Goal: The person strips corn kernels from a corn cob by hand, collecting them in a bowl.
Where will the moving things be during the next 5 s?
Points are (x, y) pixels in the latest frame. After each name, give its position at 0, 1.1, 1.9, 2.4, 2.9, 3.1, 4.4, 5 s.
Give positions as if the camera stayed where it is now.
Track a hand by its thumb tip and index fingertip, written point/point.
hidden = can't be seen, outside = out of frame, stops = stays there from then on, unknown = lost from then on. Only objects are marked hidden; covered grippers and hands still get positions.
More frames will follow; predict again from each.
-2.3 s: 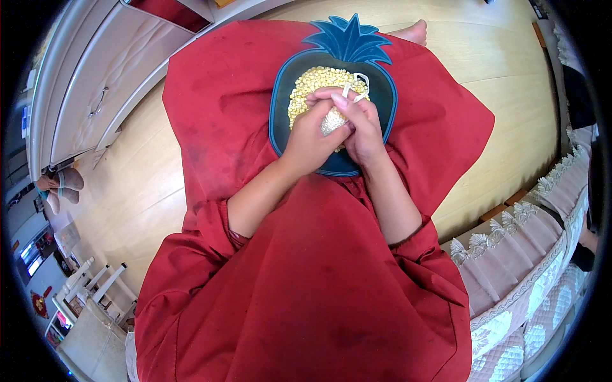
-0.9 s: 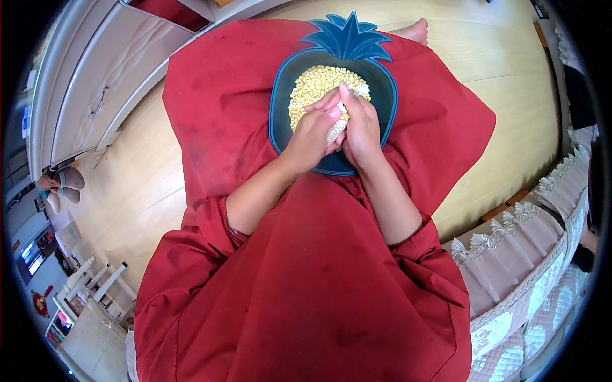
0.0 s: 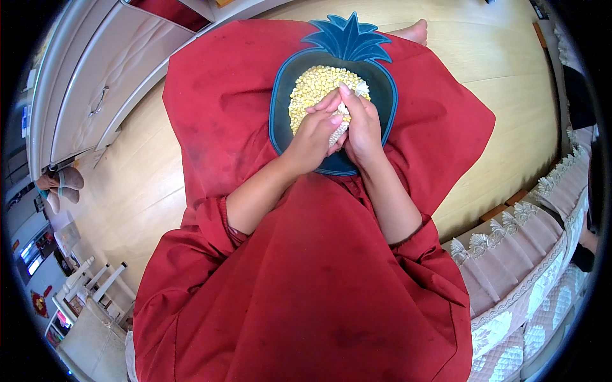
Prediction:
left hand: (337, 113)/(352, 107) (347, 118)/(352, 106) (349, 123)/(337, 106) (318, 103)/(344, 111) (329, 113)/(346, 133) (332, 109)/(348, 127) (337, 116)/(352, 119) (325, 110)/(346, 114)
right hand: (348, 85)/(332, 109) (349, 86)/(328, 105) (359, 86)/(325, 88) (351, 88)/(316, 88) (345, 91)/(309, 95) (348, 88)/(314, 92) (351, 90)/(320, 104) (350, 91)/(319, 105)

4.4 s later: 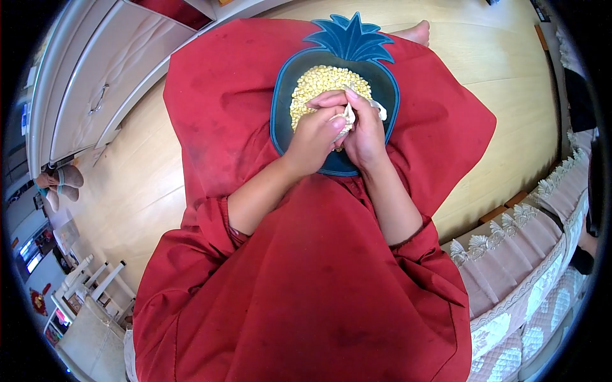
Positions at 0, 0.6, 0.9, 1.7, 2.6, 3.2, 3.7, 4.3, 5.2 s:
left hand: (339, 116)/(354, 120) (327, 110)/(348, 115) (332, 118)/(351, 112) (333, 116)/(352, 115) (327, 112)/(350, 117) (338, 116)/(356, 106) (337, 110)/(352, 120) (325, 106)/(347, 119) (332, 109)/(355, 107)
right hand: (354, 91)/(322, 104) (353, 91)/(321, 105) (354, 92)/(319, 99) (350, 92)/(317, 103) (350, 90)/(317, 103) (354, 86)/(321, 99) (352, 87)/(322, 103) (354, 88)/(321, 102) (365, 83)/(329, 92)

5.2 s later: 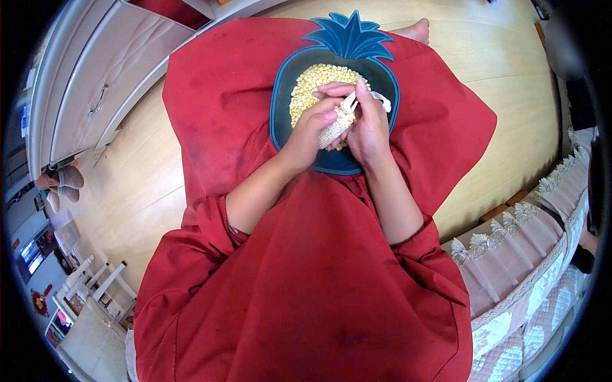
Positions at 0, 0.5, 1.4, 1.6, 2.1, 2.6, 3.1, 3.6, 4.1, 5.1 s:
left hand: (331, 108)/(355, 106) (329, 108)/(346, 125) (337, 124)/(356, 103) (338, 128)/(357, 110) (336, 133)/(354, 111) (352, 131)/(352, 114) (357, 133)/(350, 112) (356, 140)/(352, 115) (342, 135)/(349, 115) (339, 133)/(347, 119)
right hand: (364, 81)/(328, 91) (356, 84)/(322, 100) (366, 81)/(329, 93) (364, 82)/(326, 94) (362, 84)/(322, 95) (359, 86)/(321, 99) stops

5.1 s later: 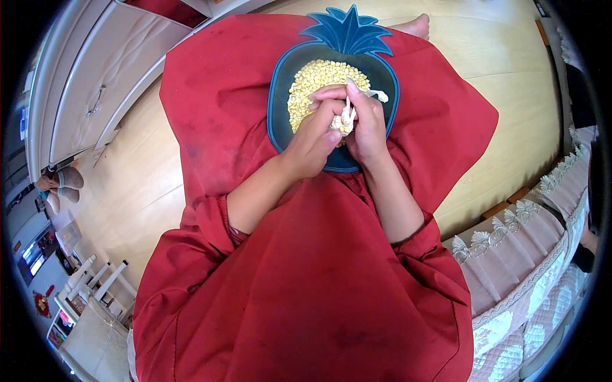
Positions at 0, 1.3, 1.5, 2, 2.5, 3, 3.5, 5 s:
left hand: (337, 130)/(346, 115) (350, 133)/(347, 112) (347, 131)/(347, 111) (343, 123)/(342, 108) (334, 115)/(343, 111) (320, 101)/(344, 113) (322, 101)/(351, 113) (360, 126)/(351, 104)

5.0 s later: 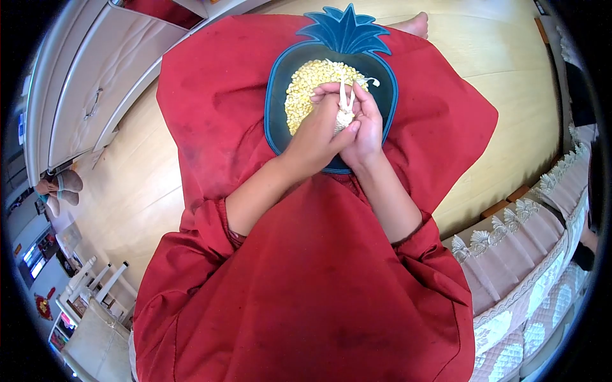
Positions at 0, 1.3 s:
corn cob with husk strips: (343, 119) (315, 125)
left hand: (358, 127)/(348, 105) (328, 130)/(328, 118)
right hand: (361, 85)/(323, 86) (356, 83)/(324, 73)

